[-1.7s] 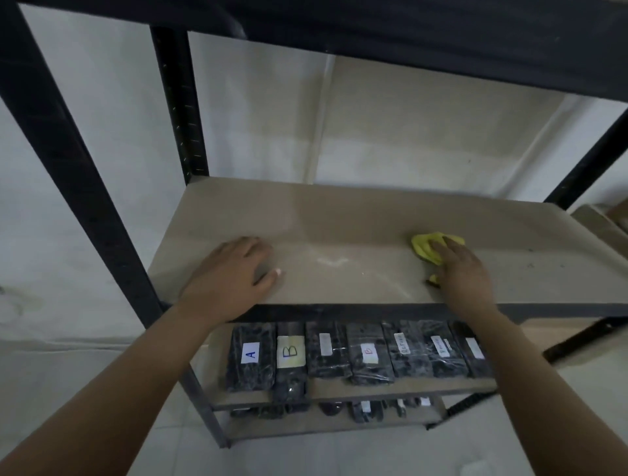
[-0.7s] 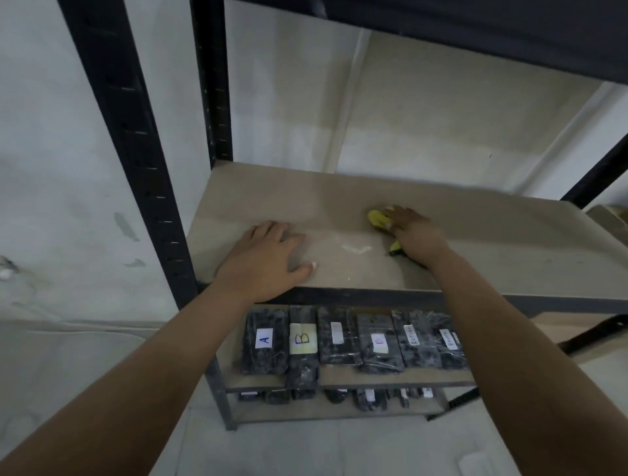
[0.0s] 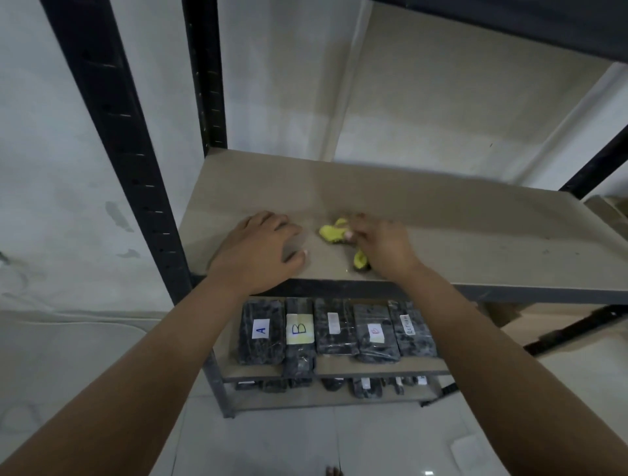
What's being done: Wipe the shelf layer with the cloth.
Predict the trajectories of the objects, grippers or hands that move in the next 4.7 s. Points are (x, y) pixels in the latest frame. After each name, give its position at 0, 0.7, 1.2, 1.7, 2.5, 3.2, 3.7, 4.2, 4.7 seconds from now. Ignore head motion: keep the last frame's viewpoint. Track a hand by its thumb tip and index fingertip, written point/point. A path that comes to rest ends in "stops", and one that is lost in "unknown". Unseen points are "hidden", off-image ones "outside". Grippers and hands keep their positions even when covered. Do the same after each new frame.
yellow cloth with dark trim: (341, 237) (337, 256) (369, 222) (311, 210) (334, 200) (286, 200) (291, 175) (322, 179) (290, 234)
left hand: (304, 251)/(300, 227) (294, 243)/(294, 227) (275, 259)/(266, 241) (275, 256)/(266, 235) (284, 260)/(264, 233) (287, 268)/(265, 236) (287, 266)/(264, 234) (283, 270)/(256, 242) (258, 280)/(247, 253)
right hand: (349, 232)/(345, 225) (347, 253)/(343, 244) (376, 219)/(372, 204) (317, 208)/(307, 195) (337, 187)/(327, 182) (291, 190)/(279, 185) (292, 174)/(287, 157) (321, 169)/(314, 159) (290, 226)/(278, 216)

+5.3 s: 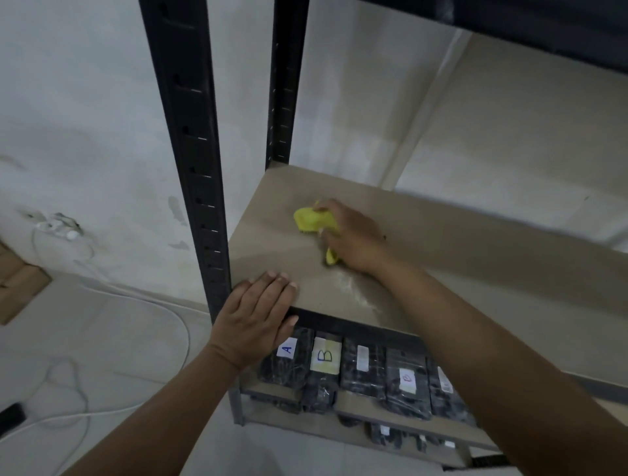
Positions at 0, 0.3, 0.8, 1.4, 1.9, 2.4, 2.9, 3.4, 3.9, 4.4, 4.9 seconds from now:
yellow cloth with dark trim: (317, 223) (341, 210) (298, 176) (278, 170) (277, 214) (263, 260) (253, 263) (262, 259) (275, 296) (294, 281) (420, 233)
left hand: (294, 307)/(290, 277) (295, 305)/(290, 276) (294, 304)/(289, 275) (294, 306)/(291, 276) (295, 306)/(293, 276) (290, 313)/(292, 279) (251, 293)/(196, 241) (248, 299)/(203, 246) (247, 297)/(210, 247) (250, 299)/(207, 249) (313, 229)/(314, 208)
right hand: (323, 228)/(317, 206) (351, 218)/(340, 199) (298, 180)/(295, 163) (283, 166)/(280, 159) (279, 203)/(282, 209) (271, 258)/(256, 248) (235, 249)/(223, 244) (246, 246)/(231, 242) (277, 285)/(260, 287) (298, 280)/(283, 272) (423, 225)/(420, 218)

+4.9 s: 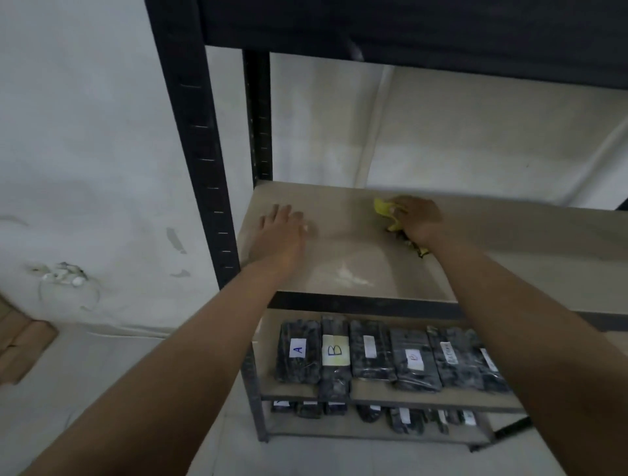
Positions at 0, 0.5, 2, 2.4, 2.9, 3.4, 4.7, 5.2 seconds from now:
yellow cloth with dark trim: (391, 216) (348, 270) (383, 241) (343, 293) (334, 283) (356, 267) (331, 225) (337, 185)
left hand: (300, 225)/(299, 209) (308, 234)/(299, 212) (316, 294)/(308, 269) (304, 300)/(300, 273) (301, 294)/(299, 272) (352, 231)/(347, 218) (349, 231)/(342, 209) (342, 188)/(343, 177)
right hand: (392, 209)/(390, 204) (358, 273)/(339, 261) (387, 237)/(379, 223) (353, 288)/(334, 285) (346, 286)/(328, 275) (386, 221)/(376, 213) (413, 264)/(413, 238) (411, 264)/(415, 236)

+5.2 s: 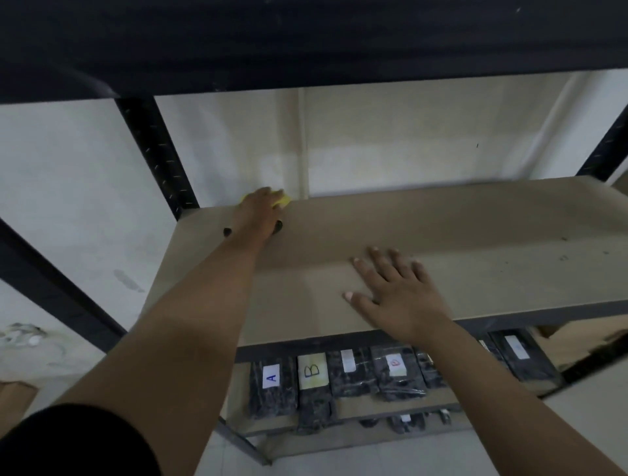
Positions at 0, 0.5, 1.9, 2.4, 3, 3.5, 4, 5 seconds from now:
yellow cloth with dark trim: (273, 202) (185, 280) (185, 229) (207, 305) (185, 319) (274, 238) (295, 249) (377, 288)
left hand: (278, 206)/(279, 192) (212, 281)/(198, 274) (204, 235)/(187, 220) (222, 313)/(218, 284) (217, 325)/(188, 325) (296, 244)/(299, 225) (308, 251)/(314, 234) (283, 270)/(276, 247)
right hand: (349, 291)/(354, 253) (297, 344)/(310, 300) (295, 334)/(314, 297) (297, 339)/(314, 300) (303, 340)/(318, 303) (299, 338)/(315, 301) (303, 332)/(317, 296) (377, 320)/(367, 305)

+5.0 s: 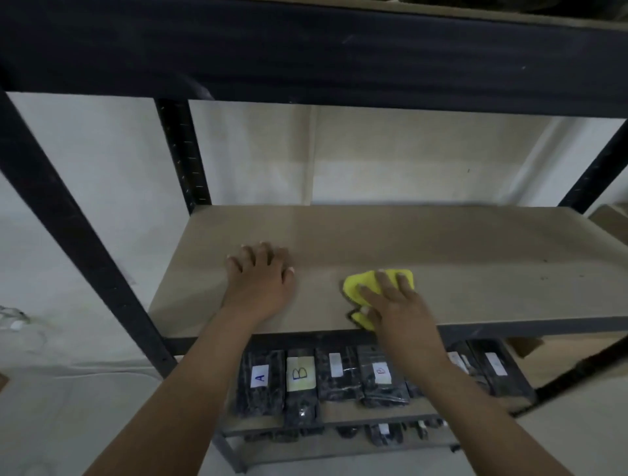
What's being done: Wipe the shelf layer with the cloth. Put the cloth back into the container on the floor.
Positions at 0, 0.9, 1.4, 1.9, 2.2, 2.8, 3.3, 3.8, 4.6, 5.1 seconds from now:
yellow cloth with dark trim: (376, 290) (362, 245) (486, 277) (608, 267) (534, 247) outside (501, 291) (384, 423) outside outside
left hand: (290, 266)/(284, 245) (329, 266)/(313, 254) (440, 270)/(433, 248) (448, 267)/(432, 246) (500, 274)/(475, 255) (500, 271)/(474, 257) (376, 302)/(373, 282) (349, 364)/(357, 359) outside outside
right hand: (374, 319)/(366, 305) (368, 261)/(350, 242) (495, 294)/(471, 280) (606, 281)/(601, 255) (547, 264)/(531, 239) outside (472, 303)/(480, 285) (406, 438)/(383, 393) outside outside

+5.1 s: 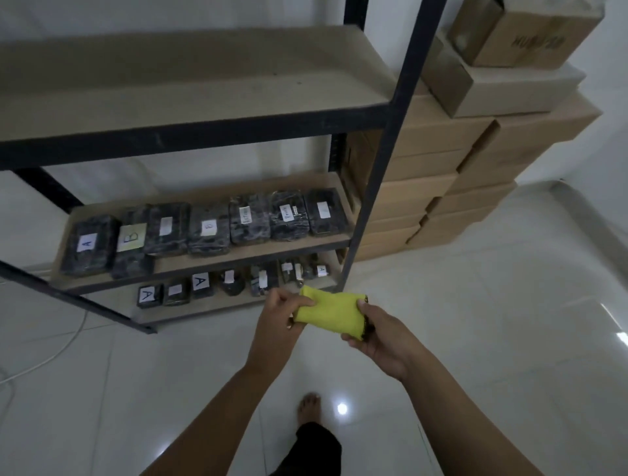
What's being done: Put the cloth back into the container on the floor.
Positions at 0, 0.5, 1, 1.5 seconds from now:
yellow cloth with dark trim: (332, 312) (367, 307) (396, 327) (383, 321)
left hand: (307, 317)/(315, 301) (350, 318)/(352, 306) (390, 334)/(389, 321) (378, 329)/(373, 319)
right hand: (359, 302)/(347, 309) (383, 309)/(390, 294) (407, 331)/(401, 319) (391, 325)/(389, 316)

